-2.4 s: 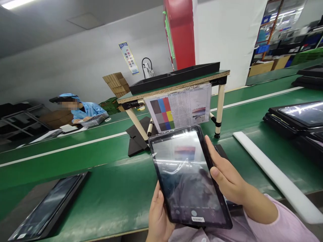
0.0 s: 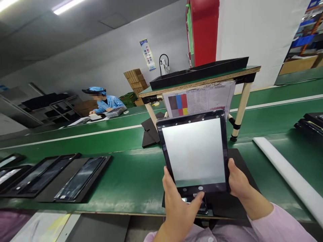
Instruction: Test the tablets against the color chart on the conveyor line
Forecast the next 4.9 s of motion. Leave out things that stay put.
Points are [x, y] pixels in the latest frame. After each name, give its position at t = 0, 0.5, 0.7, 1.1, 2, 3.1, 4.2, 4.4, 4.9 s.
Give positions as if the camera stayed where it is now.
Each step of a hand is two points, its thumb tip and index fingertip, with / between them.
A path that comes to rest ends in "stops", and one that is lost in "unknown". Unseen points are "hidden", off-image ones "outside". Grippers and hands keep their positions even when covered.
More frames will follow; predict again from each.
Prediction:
black tablet: [194, 155] [197, 153] [197, 153] [196, 160] [220, 179] stops
left hand: [194, 186]/[161, 169] [198, 187]/[162, 170] [199, 186]/[164, 170] [169, 181]/[168, 168] [196, 172]/[194, 168] [180, 181]/[181, 173] [186, 209]/[171, 179] [186, 225]/[172, 185] [176, 220]/[166, 185]
right hand: [229, 157]/[205, 164] [230, 156]/[205, 163] [231, 155]/[203, 162] [234, 159]/[205, 163] [256, 150]/[237, 138] [240, 176]/[231, 170] unknown

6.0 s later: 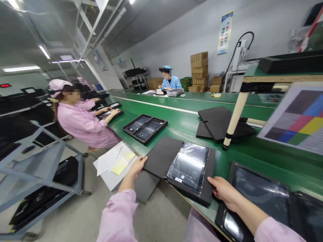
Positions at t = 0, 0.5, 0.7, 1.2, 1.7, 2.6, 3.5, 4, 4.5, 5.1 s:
black tablet: [188, 166] [276, 220] outside outside outside outside outside outside outside outside
flat black foam pad: [178, 166] [232, 200] [290, 239] [269, 227] stops
left hand: [150, 155]/[148, 158] [186, 181]/[182, 176] [222, 201]/[214, 191] outside outside outside/[304, 232] outside/[308, 234] outside/[299, 210] outside/[288, 194] outside/[289, 198]
right hand: [205, 176]/[209, 182] outside outside unknown

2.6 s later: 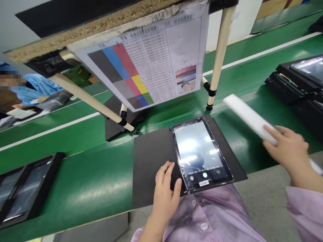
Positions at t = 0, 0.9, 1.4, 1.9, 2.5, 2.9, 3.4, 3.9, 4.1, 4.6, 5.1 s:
black tablet: [200, 154] [199, 154] [191, 159] [163, 146] [163, 144] [163, 147] [165, 183] [174, 183] [180, 176] [183, 177] [198, 167]
long white foam strip: [262, 129] [283, 156] stops
left hand: [175, 179]/[173, 164] [186, 183]/[177, 162] [168, 175]/[165, 156] [167, 185]/[106, 186] [168, 182]/[104, 191] [157, 201]/[118, 176] [125, 190]/[129, 170] [128, 205]/[135, 175] [136, 206]/[141, 175] [144, 195]/[147, 170] [164, 171]/[165, 154]
right hand: [263, 135]/[263, 130] [216, 157]/[213, 151] [203, 153]/[207, 135] [209, 156]/[175, 148] [207, 157]/[175, 154] [208, 153]/[172, 149] [211, 215]/[188, 129] [196, 180]/[199, 118] [175, 176]/[208, 115] [204, 172]/[201, 127] [220, 151]/[209, 124]

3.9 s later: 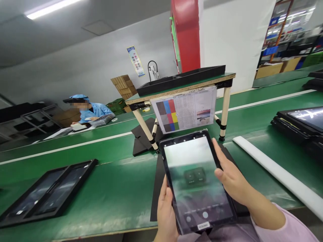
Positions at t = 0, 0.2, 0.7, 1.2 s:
black tablet: [196, 183] [200, 179] [202, 181] [214, 179]
left hand: [168, 187]/[167, 175] [173, 186]/[172, 174] [177, 182]/[176, 172] [188, 173]/[186, 166]
right hand: [212, 168]/[212, 138] [198, 172]/[217, 137] [217, 172]/[214, 146] [227, 161]/[220, 147]

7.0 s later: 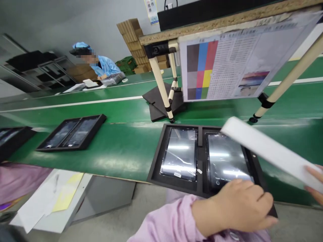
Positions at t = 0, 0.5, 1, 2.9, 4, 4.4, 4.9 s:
long white foam strip: [284, 170] [231, 157] [230, 156] [315, 157] outside stops
black tablet: [180, 153] [181, 153] [181, 153] [181, 153] [187, 153] [194, 153] [223, 135]
black tablet: [228, 163] [232, 169] stops
left hand: [276, 214]/[259, 196] [169, 181]/[174, 173] [175, 180]/[177, 169] [189, 182]/[192, 172] [177, 154]/[177, 152] [170, 163]/[170, 151] [215, 181]/[181, 141]

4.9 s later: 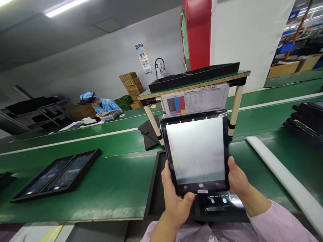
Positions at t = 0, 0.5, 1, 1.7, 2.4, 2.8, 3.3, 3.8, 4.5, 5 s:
black tablet: [197, 153] [197, 151] [196, 153] [196, 170] [177, 184] [198, 194] [198, 195] [170, 182] [193, 197] [197, 199]
left hand: [189, 187]/[167, 162] [198, 179]/[165, 163] [174, 180]/[164, 162] [171, 179]/[169, 167] [158, 184]/[157, 178] [172, 193]/[170, 184] [172, 197]/[171, 187] [151, 184]/[151, 177] [168, 195]/[168, 186] [172, 197]/[171, 187]
right hand: [228, 154]/[202, 159] [228, 151]/[200, 153] [229, 154]/[201, 153] [220, 155]/[212, 131] [222, 176]/[218, 169] [217, 155]/[208, 157] [216, 156]/[215, 169] [231, 183]/[234, 179] [210, 156]/[207, 164] [214, 155]/[206, 163]

